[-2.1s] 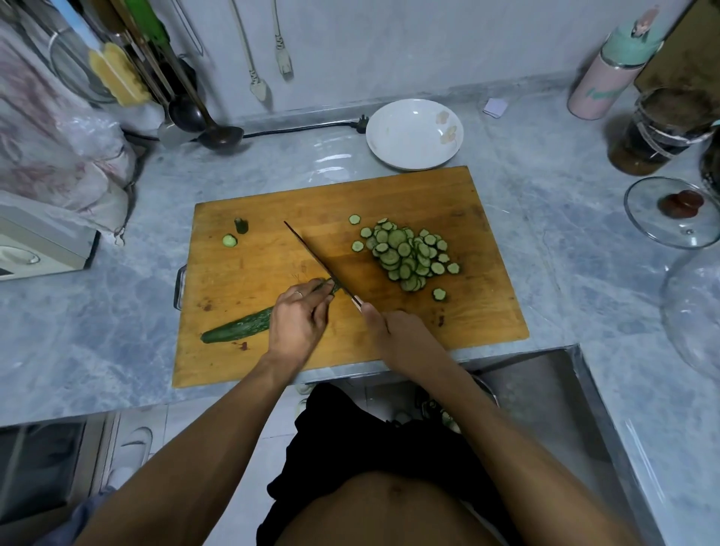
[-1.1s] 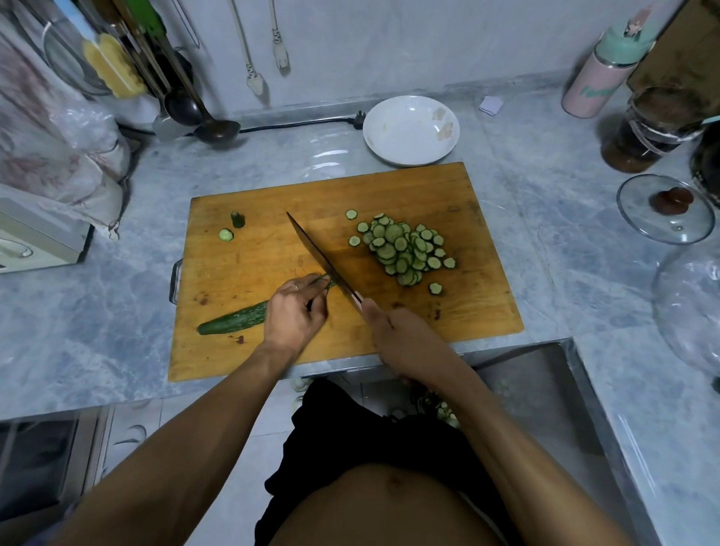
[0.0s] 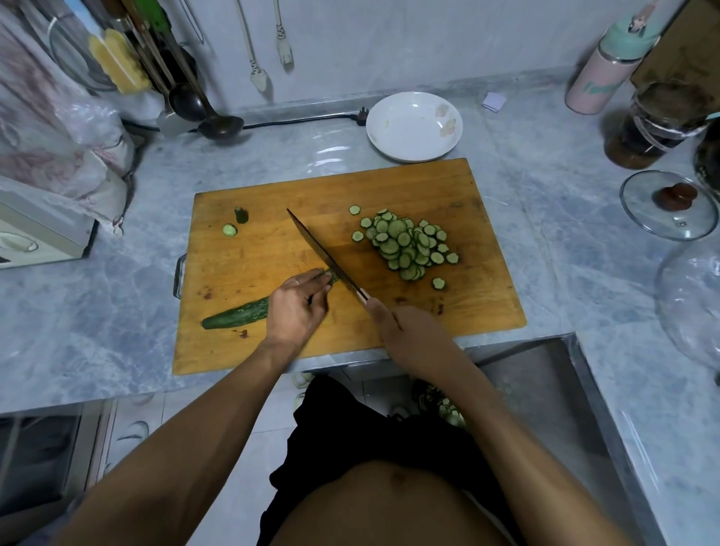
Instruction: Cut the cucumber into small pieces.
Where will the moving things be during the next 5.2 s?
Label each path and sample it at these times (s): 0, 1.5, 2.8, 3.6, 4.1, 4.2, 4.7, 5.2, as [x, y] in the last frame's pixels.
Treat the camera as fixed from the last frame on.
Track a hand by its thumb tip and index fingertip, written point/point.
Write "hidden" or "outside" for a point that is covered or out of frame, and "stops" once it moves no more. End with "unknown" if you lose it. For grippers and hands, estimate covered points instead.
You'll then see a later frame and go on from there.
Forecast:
kitchen knife with dark blade: [334, 266] [334, 268] [349, 274] [360, 288] [357, 273] [347, 266] [331, 272] [328, 268]
long green cucumber: [260, 308] [258, 310] [242, 316] [242, 316] [246, 315] [245, 316] [247, 322] [249, 320]
left hand: [322, 290]/[328, 277] [315, 295]/[326, 280] [303, 269]/[310, 259] [357, 267]/[381, 263] [300, 286]/[311, 274] [307, 295]/[309, 279] [309, 294]/[307, 281] [304, 299]/[313, 278]
right hand: [368, 298]/[388, 344] [365, 294]/[380, 342] [373, 307]/[406, 324] [370, 314]/[401, 310] [378, 307]/[404, 334] [374, 301]/[397, 337] [365, 302]/[379, 342] [364, 293]/[372, 339]

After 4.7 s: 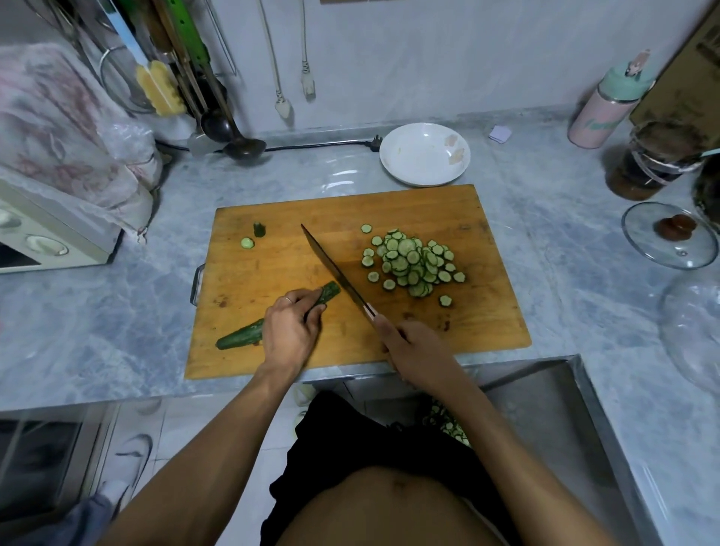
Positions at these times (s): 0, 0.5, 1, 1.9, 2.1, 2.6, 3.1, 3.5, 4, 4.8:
kitchen knife with dark blade: [344, 283] [342, 278] [353, 279] [344, 279] [331, 275] [359, 273] [342, 278] [341, 279] [342, 281] [337, 273]
left hand: [321, 306]/[319, 293] [315, 310]/[325, 290] [327, 301]/[334, 287] [327, 305]/[333, 290] stops
right hand: [376, 312]/[388, 352] [376, 303]/[381, 348] [383, 302]/[387, 347] [375, 302]/[384, 350] [359, 301]/[375, 344] [382, 296]/[390, 343] [375, 300]/[383, 348] [374, 303]/[383, 351] [373, 304]/[381, 353] [361, 296]/[370, 345]

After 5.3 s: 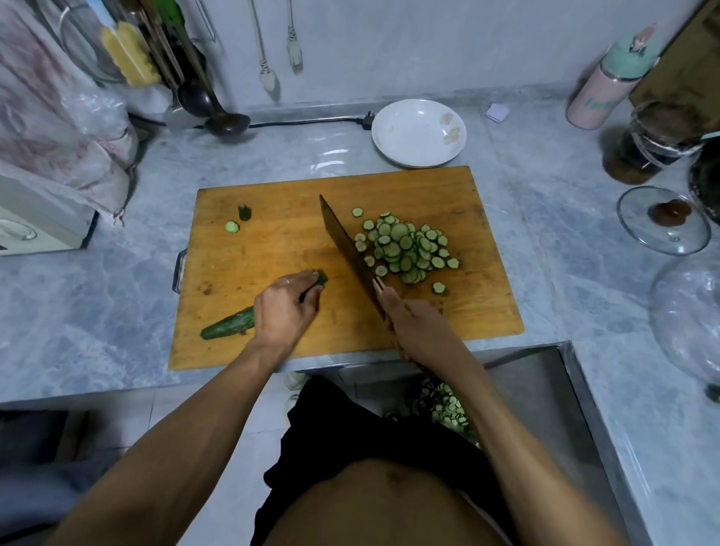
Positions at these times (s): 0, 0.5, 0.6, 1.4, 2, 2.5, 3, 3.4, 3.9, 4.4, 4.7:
kitchen knife with dark blade: [357, 260] [330, 274] [328, 273] [356, 258] [327, 277] [317, 268] [340, 263] [356, 259] [324, 273] [326, 269] [361, 255]
right hand: [385, 283]/[390, 331] [362, 295]/[371, 344] [360, 296]/[372, 346] [379, 285]/[393, 332] [361, 307]/[376, 354] [345, 300]/[359, 345] [365, 288]/[374, 337] [382, 287]/[393, 334] [357, 300]/[366, 348] [353, 294]/[365, 342] [384, 278]/[389, 329]

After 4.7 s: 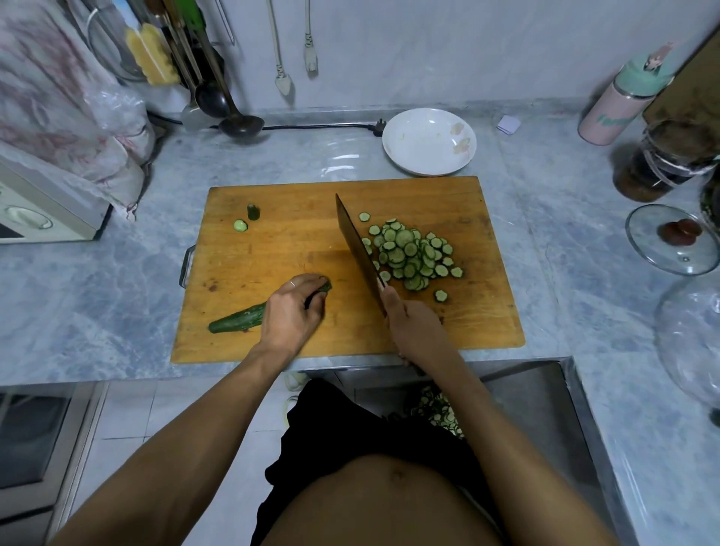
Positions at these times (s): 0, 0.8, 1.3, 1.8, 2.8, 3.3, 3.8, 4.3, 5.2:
kitchen knife with dark blade: [363, 259] [338, 276] [339, 269] [336, 273] [351, 261] [337, 270] [332, 274] [350, 263] [330, 269]
right hand: [385, 283]/[387, 333] [364, 306]/[373, 357] [363, 299]/[363, 344] [364, 310]/[377, 355] [375, 287]/[382, 335] [365, 293]/[369, 342] [360, 304]/[369, 354] [375, 288]/[377, 338] [357, 294]/[378, 344]

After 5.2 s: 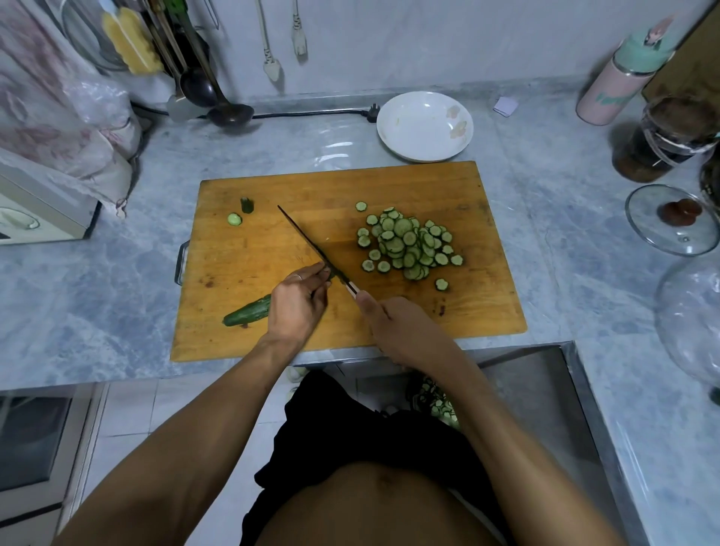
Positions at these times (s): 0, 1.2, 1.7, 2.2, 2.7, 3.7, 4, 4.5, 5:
kitchen knife with dark blade: [328, 262] [359, 268] [378, 270] [376, 275] [382, 273] [337, 262] [331, 274] [332, 273] [339, 262]
long green cucumber: [267, 305] [234, 316] [234, 316] [234, 316] [234, 316] [258, 310] stops
left hand: [321, 288]/[327, 274] [361, 267]/[366, 263] [401, 261]/[401, 247] [404, 244]/[392, 245] [344, 246]/[375, 236] [324, 283]/[324, 272] stops
right hand: [357, 287]/[380, 336] [384, 297]/[408, 288] [402, 296]/[425, 293] [399, 304]/[425, 301] [401, 305]/[427, 304] [372, 287]/[382, 333] [366, 303]/[378, 346] [361, 294]/[373, 343] [368, 287]/[371, 336]

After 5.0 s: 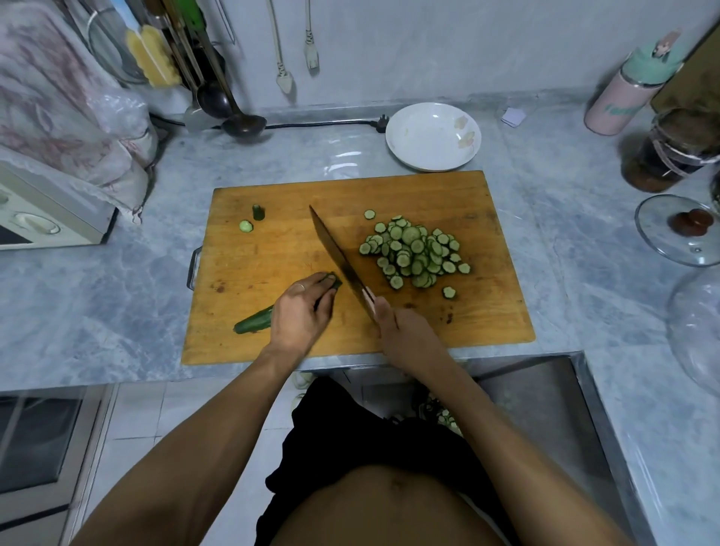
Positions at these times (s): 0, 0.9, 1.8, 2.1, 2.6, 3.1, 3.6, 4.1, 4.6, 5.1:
kitchen knife with dark blade: [348, 269] [337, 273] [338, 274] [344, 280] [343, 277] [336, 266] [348, 266] [331, 274] [327, 273] [345, 272]
long green cucumber: [270, 315] [270, 315] [270, 314] [270, 313] [271, 312] [263, 318] [264, 318] [266, 317] [269, 318] [302, 304]
left hand: [331, 294]/[332, 282] [329, 295]/[332, 285] [326, 295]/[328, 284] [328, 292]/[331, 281] [324, 293]/[327, 282] [326, 297]/[330, 282] [326, 299]/[328, 285] [324, 299]/[325, 285] [320, 300]/[327, 287] [298, 255]/[300, 247]
right hand: [376, 294]/[378, 343] [364, 293]/[375, 343] [370, 296]/[376, 344] [375, 303]/[383, 353] [370, 298]/[379, 349] [365, 291]/[372, 340] [376, 291]/[380, 339] [361, 299]/[367, 349] [352, 302]/[364, 349] [373, 300]/[397, 320]

